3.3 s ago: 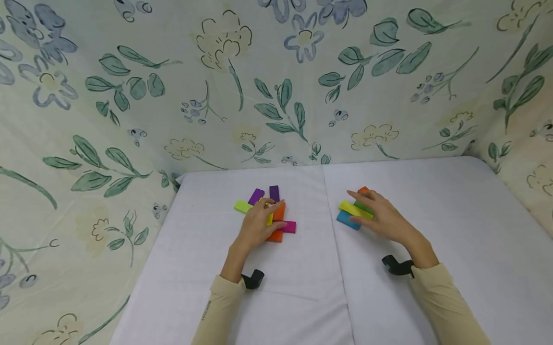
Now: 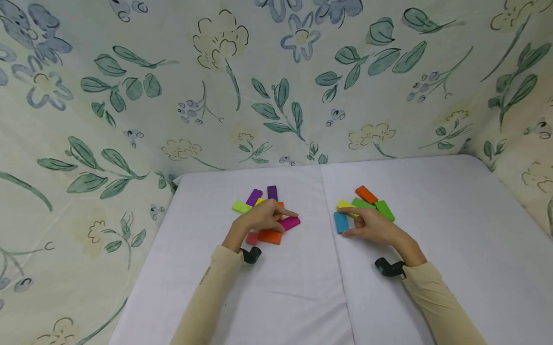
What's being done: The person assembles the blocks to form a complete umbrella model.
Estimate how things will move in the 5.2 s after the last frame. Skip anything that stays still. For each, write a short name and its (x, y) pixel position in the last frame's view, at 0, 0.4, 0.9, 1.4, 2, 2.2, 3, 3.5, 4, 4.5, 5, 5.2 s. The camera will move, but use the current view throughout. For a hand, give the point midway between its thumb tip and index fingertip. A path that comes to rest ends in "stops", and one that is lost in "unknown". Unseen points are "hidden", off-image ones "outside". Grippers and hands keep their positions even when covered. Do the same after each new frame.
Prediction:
magenta block: (290, 222) (294, 220) (293, 221) (295, 219) (307, 204) stops
blue block: (341, 222) (340, 222) (340, 223) (340, 222) (336, 223) (335, 223) (329, 225) (316, 227) (312, 226) stops
left hand: (296, 225) (301, 222) (299, 223) (301, 220) (314, 204) stops
right hand: (346, 224) (345, 224) (346, 224) (346, 224) (341, 224) (340, 225) (333, 228) (321, 229) stops

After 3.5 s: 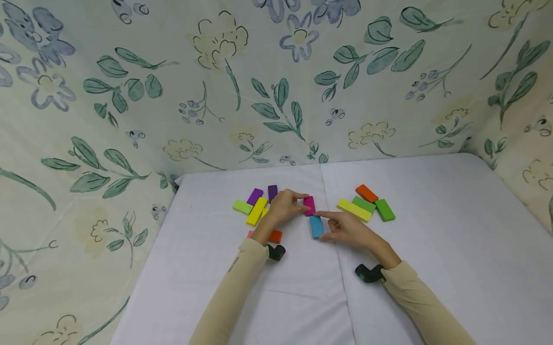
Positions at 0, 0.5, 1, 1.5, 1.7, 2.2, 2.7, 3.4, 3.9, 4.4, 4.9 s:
left hand: (314, 202) (314, 202) (314, 202) (314, 202) (315, 201) (316, 212) stops
right hand: (321, 228) (316, 226) (316, 228) (317, 228) (318, 227) (345, 215) (376, 208) (378, 207) (381, 214) stops

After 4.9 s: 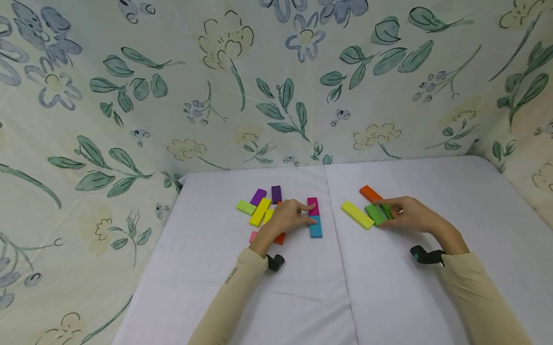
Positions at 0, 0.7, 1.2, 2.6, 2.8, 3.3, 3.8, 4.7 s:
green block: (375, 215) (377, 217) (377, 217) (373, 215) (355, 224) (324, 243) (317, 249) (318, 249)
right hand: (383, 216) (385, 218) (385, 219) (378, 218) (361, 226) (328, 246) (322, 253) (322, 252)

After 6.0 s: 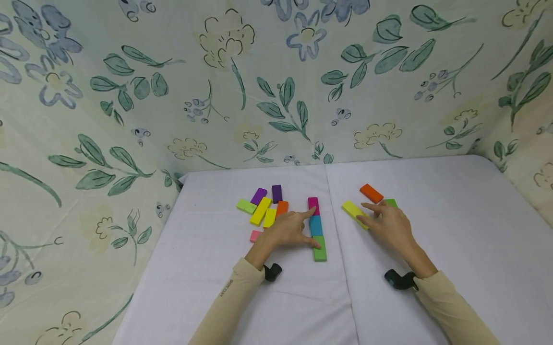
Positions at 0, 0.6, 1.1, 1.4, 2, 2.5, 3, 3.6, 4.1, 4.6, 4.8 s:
long pale yellow block: (357, 214) (356, 213) (354, 210) (346, 203) (331, 196) stops
left hand: (323, 229) (323, 229) (323, 229) (323, 229) (324, 232) (325, 232) (325, 233) (325, 233) (325, 233) (297, 207) (277, 205)
right hand: (366, 212) (363, 215) (360, 211) (351, 204) (336, 196) (333, 196) (332, 197) (323, 200) stops

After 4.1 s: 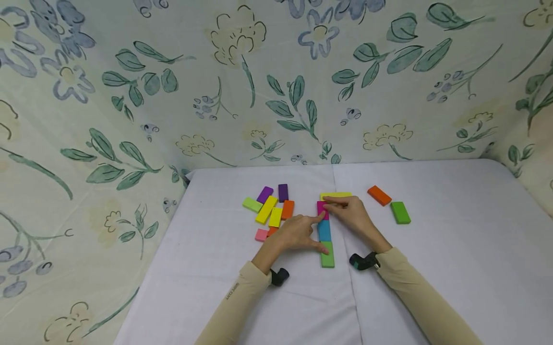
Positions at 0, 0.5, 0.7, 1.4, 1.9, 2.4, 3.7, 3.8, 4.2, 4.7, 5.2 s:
long bright yellow block: (267, 210) (267, 210) (267, 210) (267, 207) (265, 206) (265, 204) (311, 190) (313, 191) (313, 195) (309, 198) (308, 198)
left hand: (332, 234) (304, 207) (283, 204) (271, 209) (268, 209) (268, 207) (312, 192) (315, 193) (316, 197) (310, 200) (309, 199)

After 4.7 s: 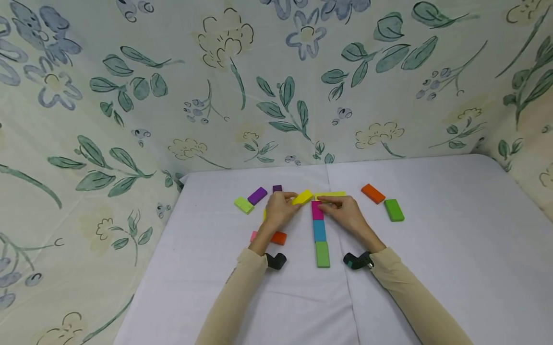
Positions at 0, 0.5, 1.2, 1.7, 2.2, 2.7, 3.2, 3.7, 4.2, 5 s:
left hand: (304, 200) (303, 199) (306, 197) (306, 197) (307, 198) (320, 202) (319, 204) stops
right hand: (323, 203) (323, 203) (323, 204) (323, 203) (323, 203) (323, 203) (331, 201) (377, 192) (375, 195) (372, 199)

